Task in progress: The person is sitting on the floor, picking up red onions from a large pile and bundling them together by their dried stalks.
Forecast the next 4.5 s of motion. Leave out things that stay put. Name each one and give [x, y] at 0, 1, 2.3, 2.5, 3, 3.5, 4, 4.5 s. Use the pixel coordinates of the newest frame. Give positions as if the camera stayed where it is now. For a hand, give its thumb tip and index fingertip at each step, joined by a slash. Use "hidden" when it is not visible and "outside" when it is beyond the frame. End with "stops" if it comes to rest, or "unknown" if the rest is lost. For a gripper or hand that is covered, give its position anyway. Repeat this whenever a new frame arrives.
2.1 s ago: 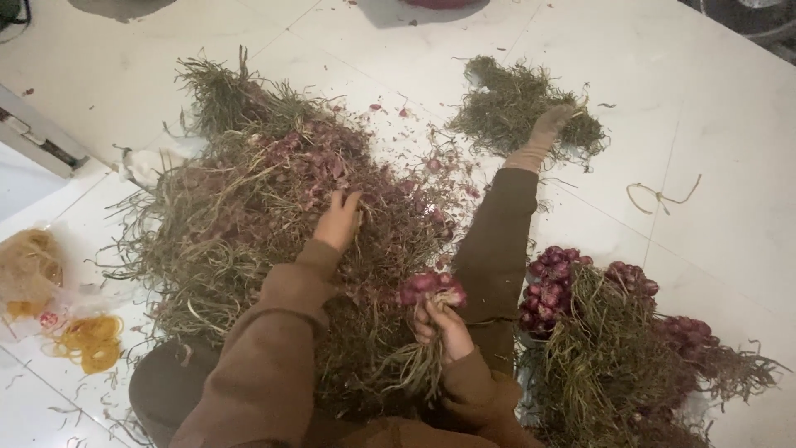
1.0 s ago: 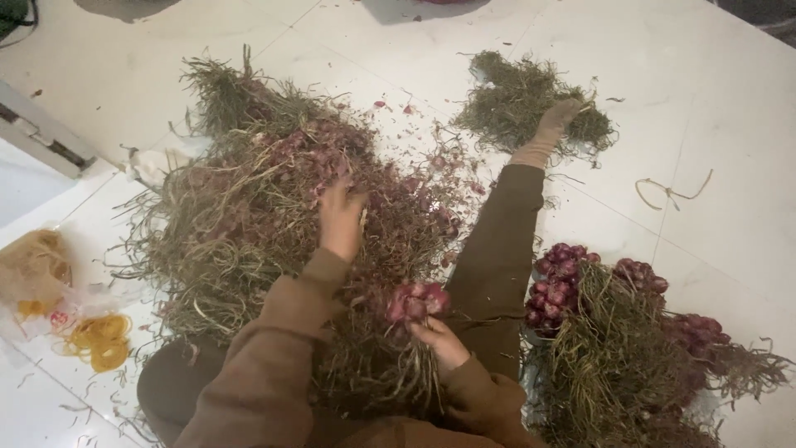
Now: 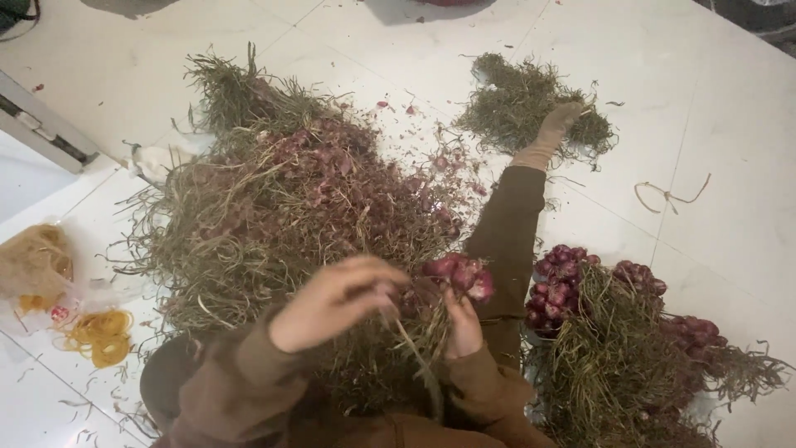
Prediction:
bunch of red onions with dried stalks: [454, 289] [430, 309] [539, 308] [556, 313] [527, 317] [525, 310] [504, 301] [489, 299]
large pile of loose red onions with dried stalks: [294, 214] [294, 214] [294, 214] [311, 212] [303, 211] [293, 214] [300, 243] [294, 230]
left hand: [389, 297]/[403, 277] [407, 283]/[395, 267] [307, 262]/[308, 238] [292, 285]/[306, 261] [279, 193]/[239, 157] [313, 246]/[313, 224] [331, 379]/[353, 354] [322, 282]/[314, 286]
right hand: [449, 291]/[444, 283] [428, 316]/[421, 327] [540, 302]/[533, 314] [559, 315]/[546, 317] [537, 323]/[519, 317] [532, 311]/[517, 313] [512, 303]/[498, 303] [495, 301]/[482, 299]

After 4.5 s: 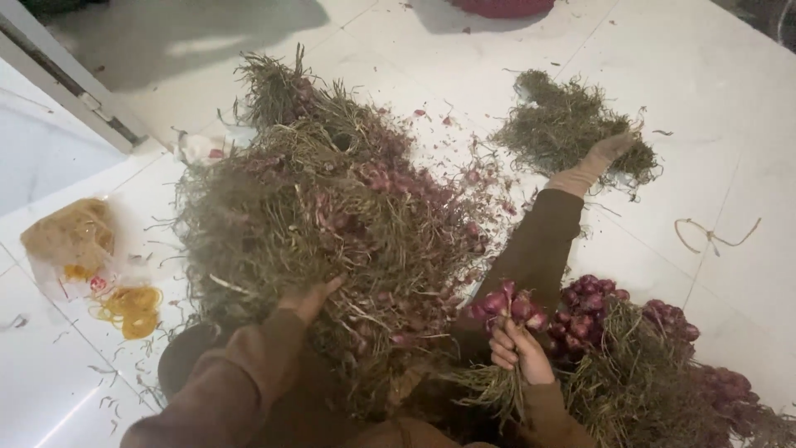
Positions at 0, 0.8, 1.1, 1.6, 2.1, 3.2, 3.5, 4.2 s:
bunch of red onions with dried stalks: [507, 319] [499, 330] [501, 330] [462, 297] [471, 302] [455, 320] [447, 322] [464, 324]
left hand: [340, 284]/[331, 286] [387, 184]/[382, 174] [383, 180]/[392, 155] [451, 278]/[458, 270] [462, 303]/[473, 289] [449, 274]/[450, 269] [420, 233]/[424, 225] [451, 299]/[445, 295]
right hand: [513, 321]/[499, 317] [500, 337]/[489, 339] [498, 332]/[493, 345] [448, 302]/[438, 293] [448, 314]/[445, 301] [444, 316]/[443, 330] [454, 316]/[460, 344] [456, 315]/[444, 315]

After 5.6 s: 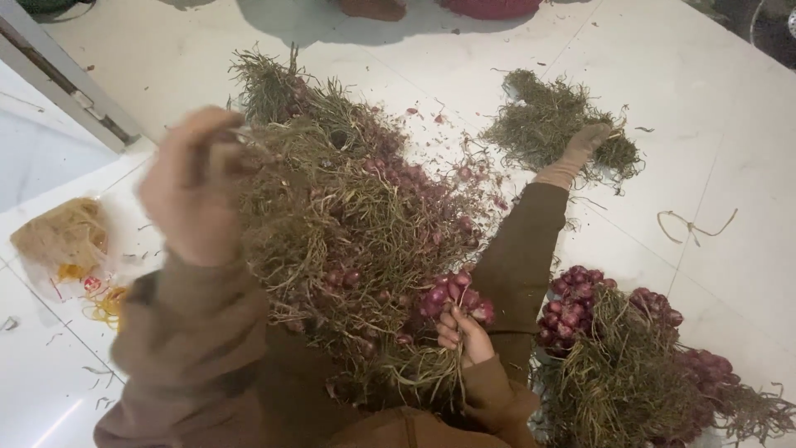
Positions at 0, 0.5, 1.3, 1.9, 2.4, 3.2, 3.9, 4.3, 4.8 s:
bunch of red onions with dried stalks: [455, 310] [483, 297] [437, 312] [448, 312] [470, 309] [437, 326] [443, 315] [463, 306] [458, 312]
left hand: [247, 138]/[256, 125] [405, 276]/[402, 282] [372, 212]/[373, 210] [358, 242]/[364, 224] [463, 308]/[476, 293] [431, 258]/[448, 260] [349, 247]/[357, 226] [373, 268]/[383, 248] [456, 295]/[450, 289]
right hand: [457, 310]/[451, 309] [467, 294]/[462, 299] [434, 317]/[428, 323] [448, 309]/[446, 320] [448, 307]/[440, 312] [425, 335]/[418, 322] [440, 315]/[443, 327] [456, 306]/[456, 318] [449, 300]/[438, 289]

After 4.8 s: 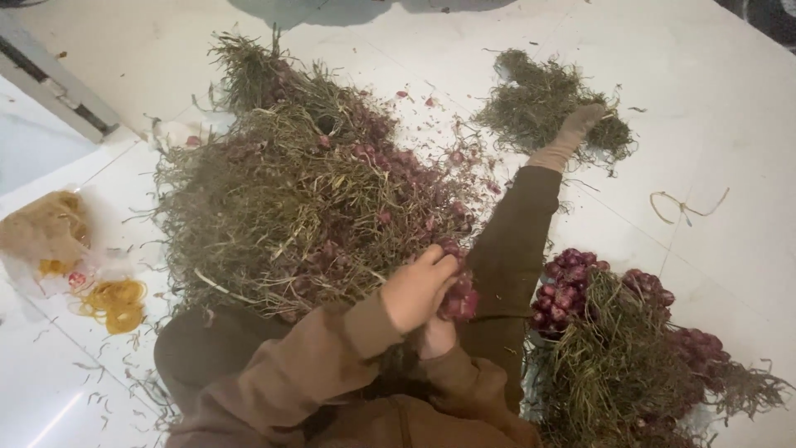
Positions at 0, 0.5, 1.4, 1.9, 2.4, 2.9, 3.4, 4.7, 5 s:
bunch of red onions with dried stalks: [456, 299] [516, 285] [555, 297] [451, 295] [460, 296] [434, 299] [434, 296] stops
left hand: [455, 282]/[448, 275] [369, 281]/[375, 263] [358, 260]/[362, 246] [448, 302]/[448, 292] [350, 282]/[346, 277] [391, 277]/[387, 262] [424, 302]/[426, 293] [430, 298]/[429, 298] [387, 271]/[392, 262]
right hand: [447, 286]/[436, 275] [533, 279]/[513, 292] [548, 300]/[544, 277] [457, 300]/[432, 283] [469, 288]/[461, 306] [432, 292]/[425, 311] [434, 303]/[426, 287] [423, 270]/[418, 238] [425, 270]/[432, 267]

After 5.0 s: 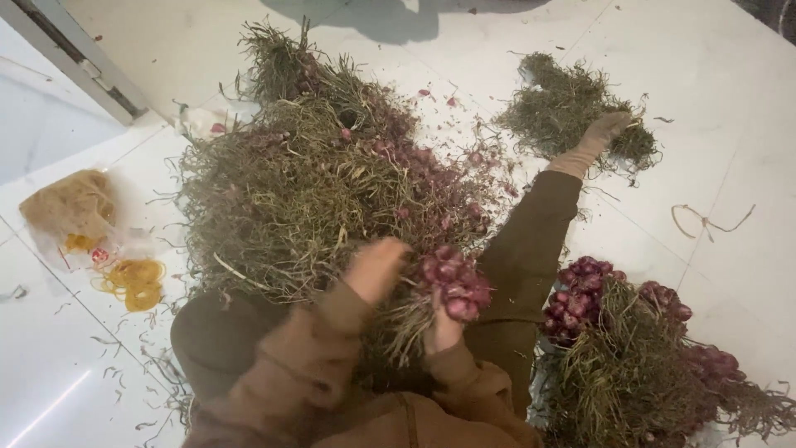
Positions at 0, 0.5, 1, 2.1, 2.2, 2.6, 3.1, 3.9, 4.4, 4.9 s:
bunch of red onions with dried stalks: [450, 291] [545, 292] [528, 301] [478, 297] [490, 297] [545, 311] [477, 298] [451, 303] [507, 301] [461, 308]
left hand: [402, 266]/[408, 257] [284, 199]/[288, 187] [336, 270]/[358, 254] [380, 311]/[386, 311] [351, 279]/[357, 271] [313, 241]/[312, 240] [373, 243]/[375, 222] [427, 325]/[440, 319] [374, 315]/[379, 298] [433, 291]/[445, 274]
right hand: [440, 267]/[446, 265] [557, 291]/[544, 291] [534, 297]/[520, 292] [486, 287]/[474, 289] [502, 280]/[489, 293] [538, 300]/[530, 309] [473, 290]/[468, 302] [456, 297]/[445, 298] [505, 294]/[502, 301] [451, 300]/[447, 312]

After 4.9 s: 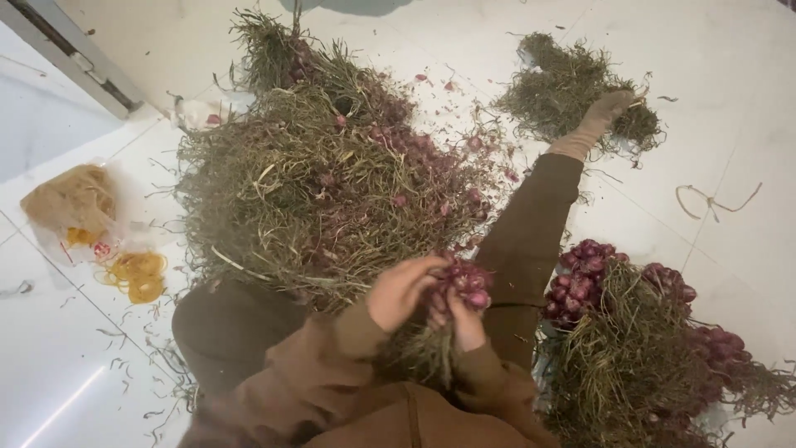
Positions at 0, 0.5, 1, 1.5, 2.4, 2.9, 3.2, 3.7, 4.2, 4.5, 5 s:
bunch of red onions with dried stalks: [458, 294] [456, 289] [517, 291] [481, 294] [455, 296] [460, 293] [494, 288] [477, 292] [469, 296] [474, 291] [446, 291]
left hand: [429, 277]/[440, 260] [439, 309]/[457, 284] [372, 334]/[380, 329] [371, 317]/[364, 307] [426, 326]/[433, 312] [383, 301]/[381, 295] [217, 279]/[204, 256] [167, 251]/[164, 253] [174, 256]/[177, 251] [150, 258]/[148, 261] [184, 302]/[192, 305]
right hand: [448, 285]/[444, 298] [458, 290]/[445, 275] [520, 287]/[515, 294] [488, 292]/[484, 308] [451, 299]/[442, 300] [461, 316]/[462, 322] [507, 306]/[493, 302] [489, 308]/[492, 328] [477, 307]/[481, 329] [481, 303]/[485, 322] [454, 300]/[460, 323]

